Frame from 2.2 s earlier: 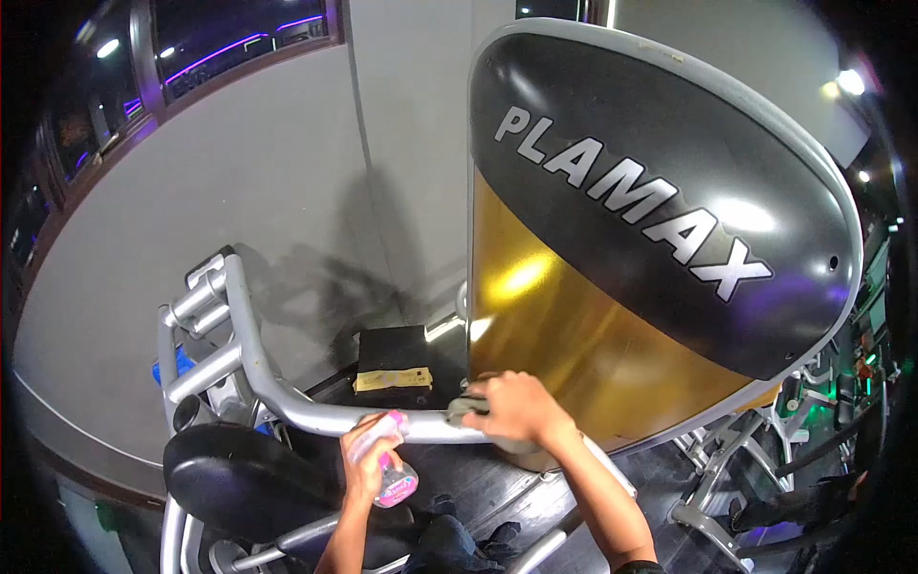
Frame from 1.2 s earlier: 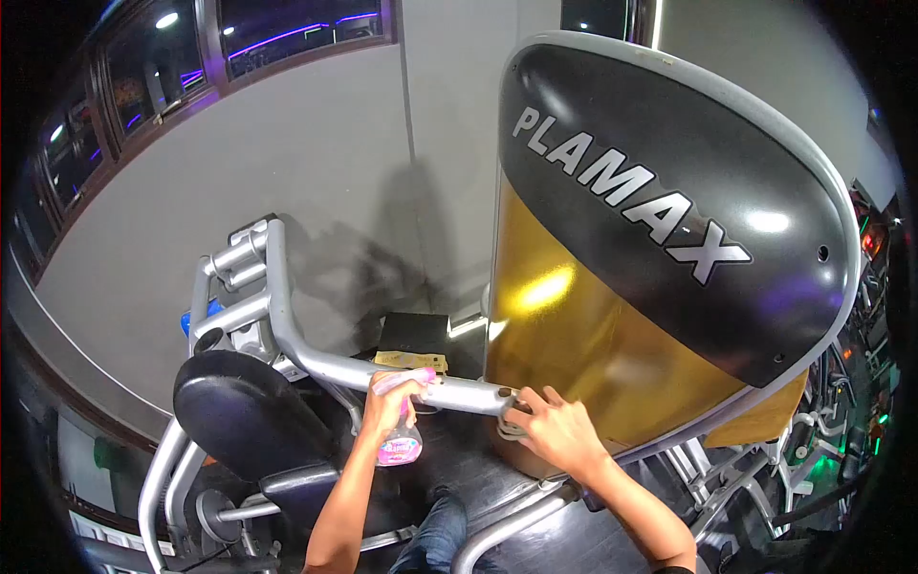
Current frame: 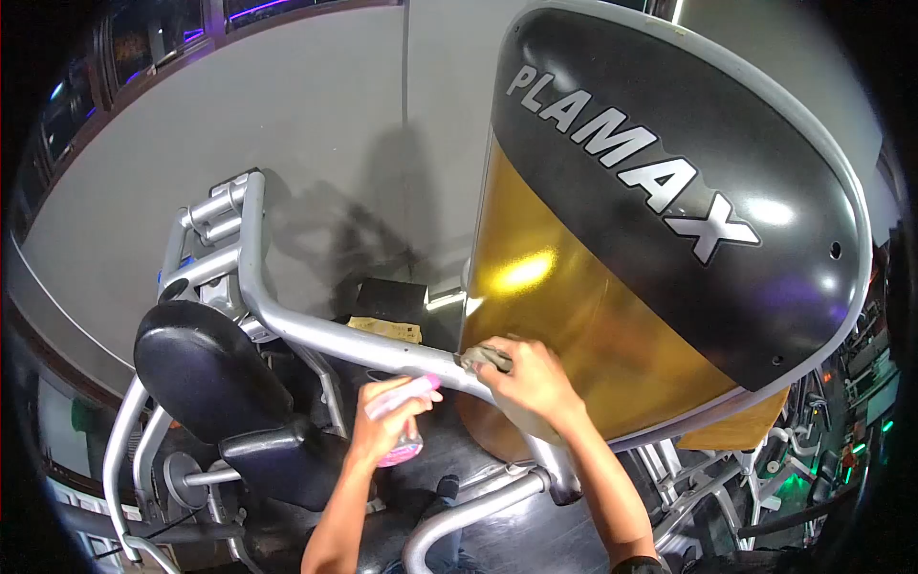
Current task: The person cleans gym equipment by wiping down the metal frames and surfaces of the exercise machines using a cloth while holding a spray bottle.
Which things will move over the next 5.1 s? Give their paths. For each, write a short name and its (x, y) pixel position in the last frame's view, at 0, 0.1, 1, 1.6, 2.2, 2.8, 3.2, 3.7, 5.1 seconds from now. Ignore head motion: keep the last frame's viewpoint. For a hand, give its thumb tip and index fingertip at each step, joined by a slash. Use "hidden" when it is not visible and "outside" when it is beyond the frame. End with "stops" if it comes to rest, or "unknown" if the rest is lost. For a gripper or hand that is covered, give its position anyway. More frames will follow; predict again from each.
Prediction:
pink and clear spray bottle: (400, 425) (416, 432) (457, 455) (447, 450) (433, 453) (431, 458) (436, 459) (469, 487) outside
olive-grey cleaning cloth: (492, 369) (502, 368) (545, 399) (516, 400) (482, 411) (546, 460) (533, 424) (569, 453) (558, 497)
left hand: (424, 397)/(434, 387) (440, 405)/(451, 398) (479, 437)/(483, 437) (470, 433)/(469, 434) (467, 449)/(460, 439) (468, 455)/(459, 449) (471, 462)/(463, 454) (504, 480)/(484, 481) (574, 550)/(564, 546)
right hand: (485, 366)/(486, 345) (490, 367)/(493, 352) (547, 402)/(554, 392) (521, 409)/(522, 381) (494, 413)/(488, 402) (555, 475)/(540, 456) (543, 436)/(536, 412) (561, 451)/(556, 424) (546, 463)/(526, 470)

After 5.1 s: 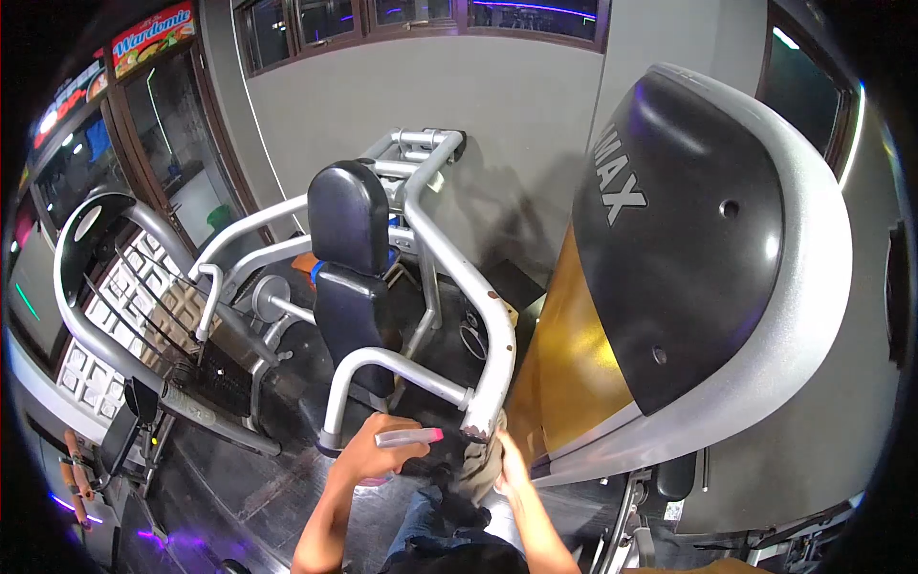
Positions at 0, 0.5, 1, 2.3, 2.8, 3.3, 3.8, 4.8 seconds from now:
pink and clear spray bottle: (396, 448) (390, 455) (392, 465) (379, 479) (386, 474) (387, 460) (361, 434) (351, 409)
olive-grey cleaning cloth: (480, 465) (498, 425) (465, 411) (476, 469) (468, 461) (460, 473) (468, 404) (430, 403)
left hand: (425, 446)/(426, 444) (418, 451)/(418, 450) (417, 461)/(417, 462) (404, 473)/(403, 477) (409, 467)/(409, 472) (407, 447)/(410, 451) (371, 422)/(381, 429) (355, 409)/(375, 414)
right hand: (496, 427)/(480, 423) (491, 421)/(506, 401) (462, 420)/(467, 396) (498, 447)/(479, 436) (479, 447)/(498, 446) (452, 484)/(458, 462) (461, 383)/(464, 369) (448, 410)/(425, 399)

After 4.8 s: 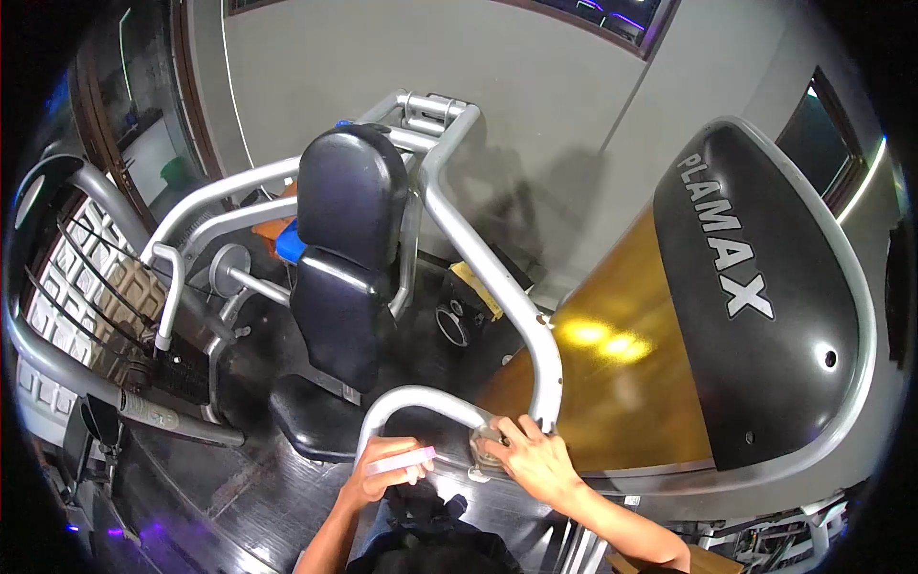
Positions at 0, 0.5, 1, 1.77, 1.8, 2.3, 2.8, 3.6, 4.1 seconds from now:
pink and clear spray bottle: (400, 465) (400, 465) (402, 462) (397, 461) (396, 462) (395, 465) (333, 456) (312, 453) (332, 470)
olive-grey cleaning cloth: (486, 446) (521, 436) (498, 403) (450, 407) (451, 411) (476, 443) (434, 430) (389, 433) (429, 397)
left hand: (412, 468)/(425, 464) (412, 468)/(425, 465) (415, 466)/(427, 462) (412, 464)/(424, 463) (412, 464)/(424, 463) (396, 450)/(420, 450) (340, 425)/(360, 426) (335, 452)/(332, 457) (363, 477)/(349, 464)
right hand: (506, 453)/(481, 442) (527, 443)/(523, 421) (460, 382)/(458, 384) (440, 413)/(448, 388) (441, 418)/(449, 392) (471, 452)/(484, 431) (434, 437)/(435, 422) (381, 444)/(381, 420) (418, 398)/(427, 380)

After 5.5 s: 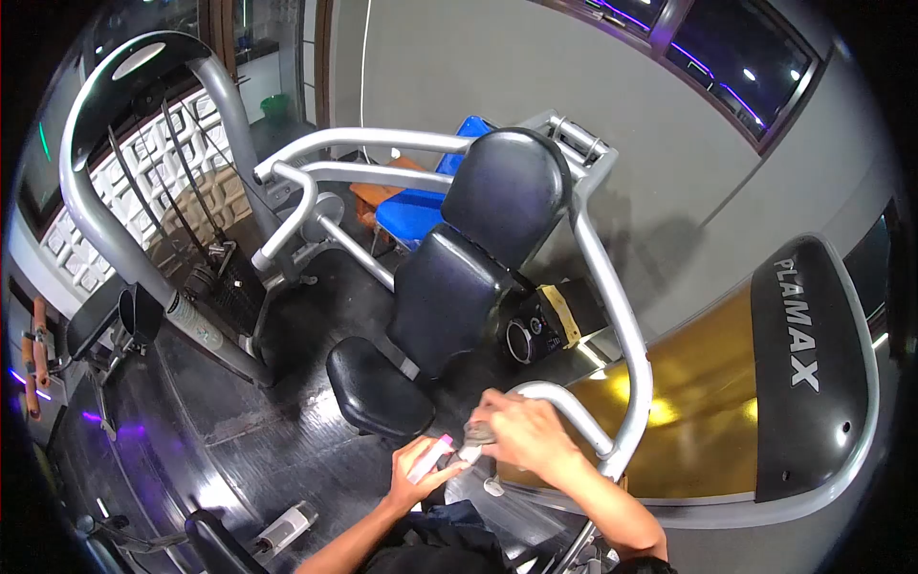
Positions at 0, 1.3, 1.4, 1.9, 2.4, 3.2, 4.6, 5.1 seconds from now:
pink and clear spray bottle: (429, 461) (425, 469) (425, 471) (421, 478) (370, 469) (383, 464) (348, 464) (341, 469)
olive-grey cleaning cloth: (480, 432) (485, 445) (484, 443) (517, 437) (466, 423) (462, 481) (455, 478) (436, 463)
left hand: (464, 464)/(448, 448) (459, 457)/(444, 449) (458, 458)/(443, 451) (452, 464)/(443, 453) (397, 461)/(398, 457) (412, 461)/(412, 459) (373, 457)/(375, 455) (366, 461)/(369, 459)
right hand: (487, 441)/(481, 421) (497, 413)/(487, 405) (496, 412)/(483, 409) (509, 439)/(520, 414) (472, 434)/(473, 414) (446, 480)/(470, 467) (451, 490)/(458, 465) (451, 473)/(453, 465)

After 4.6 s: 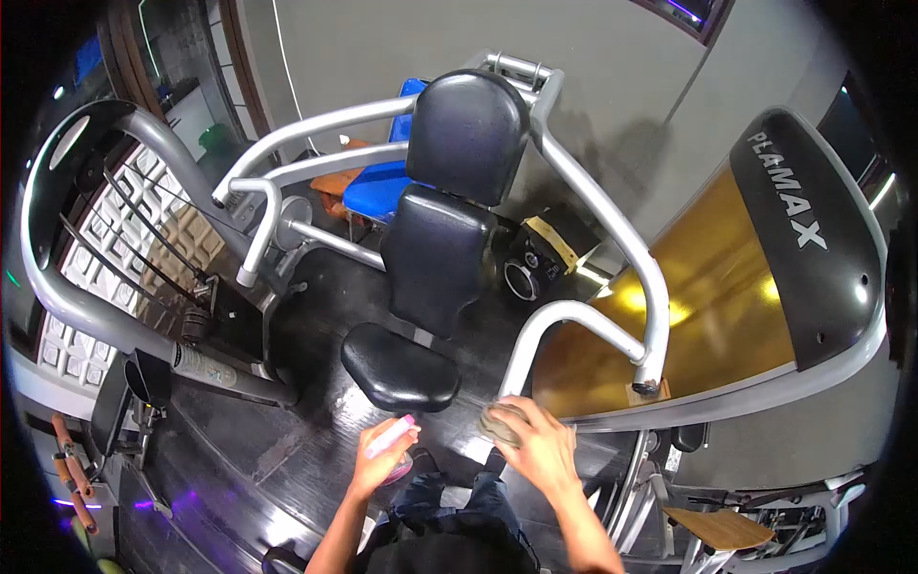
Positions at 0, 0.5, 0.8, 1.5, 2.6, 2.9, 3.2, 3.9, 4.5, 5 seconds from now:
pink and clear spray bottle: (392, 446) (387, 454) (388, 453) (399, 446) (402, 434) (366, 343) (338, 212) (380, 63) (474, 46) (491, 65)
olive-grey cleaning cloth: (501, 425) (477, 416) (533, 445) (495, 460) (504, 392) (481, 315) (454, 243) (557, 120) (564, 92) (569, 97)
left hand: (414, 431)/(415, 428) (409, 437)/(411, 434) (411, 437)/(413, 436) (420, 431)/(422, 429) (422, 408)/(416, 424) (396, 327)/(391, 331) (369, 201)/(361, 209) (416, 39)/(412, 60) (513, 38)/(495, 57) (533, 67)/(512, 80)
right hand: (501, 439)/(500, 410) (495, 421)/(494, 412) (519, 439)/(527, 424) (519, 432)/(499, 423) (532, 359)/(503, 348) (511, 279)/(485, 274) (482, 207)/(467, 205) (571, 91)/(563, 98) (555, 77)/(554, 82) (562, 87)/(563, 91)

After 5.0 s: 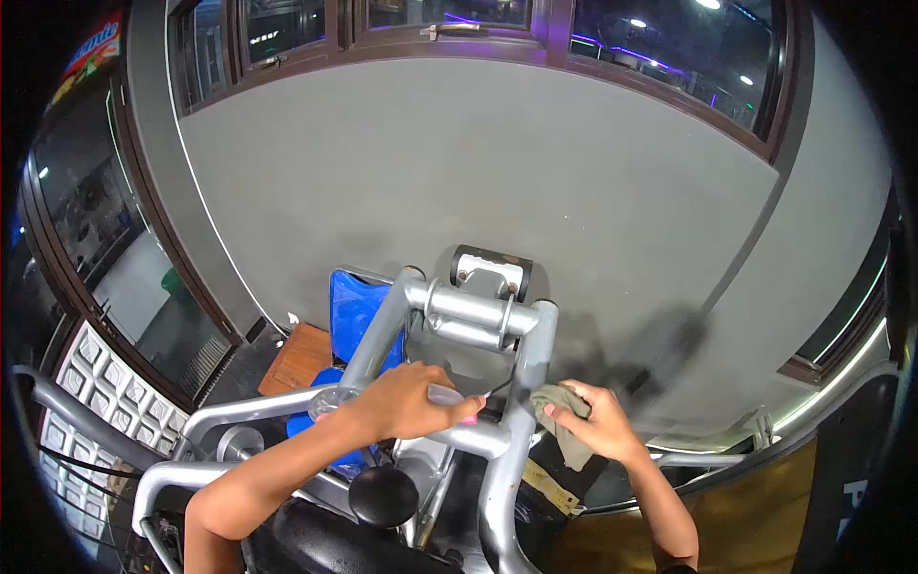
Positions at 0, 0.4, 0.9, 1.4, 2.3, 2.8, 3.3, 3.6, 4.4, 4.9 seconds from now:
pink and clear spray bottle: (390, 403) (395, 398) (306, 397) (308, 403) (312, 417) (313, 419) stops
olive-grey cleaning cloth: (562, 422) (542, 411) (402, 395) (480, 412) (410, 425) (393, 438) (368, 434) (381, 444) (414, 467) (423, 493)
left hand: (481, 404)/(445, 408) (481, 400)/(443, 406) (361, 369)/(347, 376) (343, 398)/(335, 386) (332, 405)/(326, 401) (332, 412)/(327, 406) (337, 419)/(329, 407) stops
right hand: (548, 408)/(553, 389) (532, 417)/(529, 395) (413, 400)/(410, 379) (480, 420)/(479, 396) (428, 433)/(400, 413) (403, 420)/(399, 417) (383, 423)/(388, 419) (448, 448)/(453, 446) (433, 471)/(413, 448) (428, 485)/(404, 466)

